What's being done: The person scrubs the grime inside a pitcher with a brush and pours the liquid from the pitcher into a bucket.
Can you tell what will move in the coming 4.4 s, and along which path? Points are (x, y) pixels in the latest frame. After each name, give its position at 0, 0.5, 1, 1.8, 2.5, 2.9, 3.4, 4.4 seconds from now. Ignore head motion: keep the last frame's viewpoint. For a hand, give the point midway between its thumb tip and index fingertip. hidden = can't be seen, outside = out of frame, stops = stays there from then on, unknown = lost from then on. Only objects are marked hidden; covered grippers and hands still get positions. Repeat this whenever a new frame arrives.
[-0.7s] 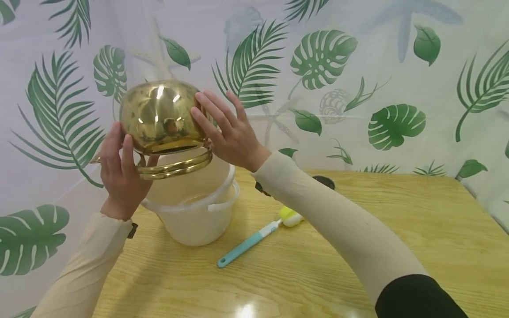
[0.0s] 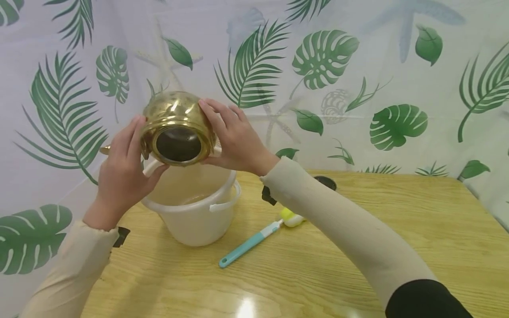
gold metal teapot: (177, 129) (185, 145) (186, 158) (201, 147) (276, 148) (321, 169) (357, 191) (378, 213)
left hand: (173, 144) (182, 155) (185, 158) (203, 151) (270, 152) (307, 171) (340, 192) (364, 212)
right hand: (212, 137) (215, 147) (212, 155) (229, 144) (294, 145) (331, 164) (365, 185) (389, 202)

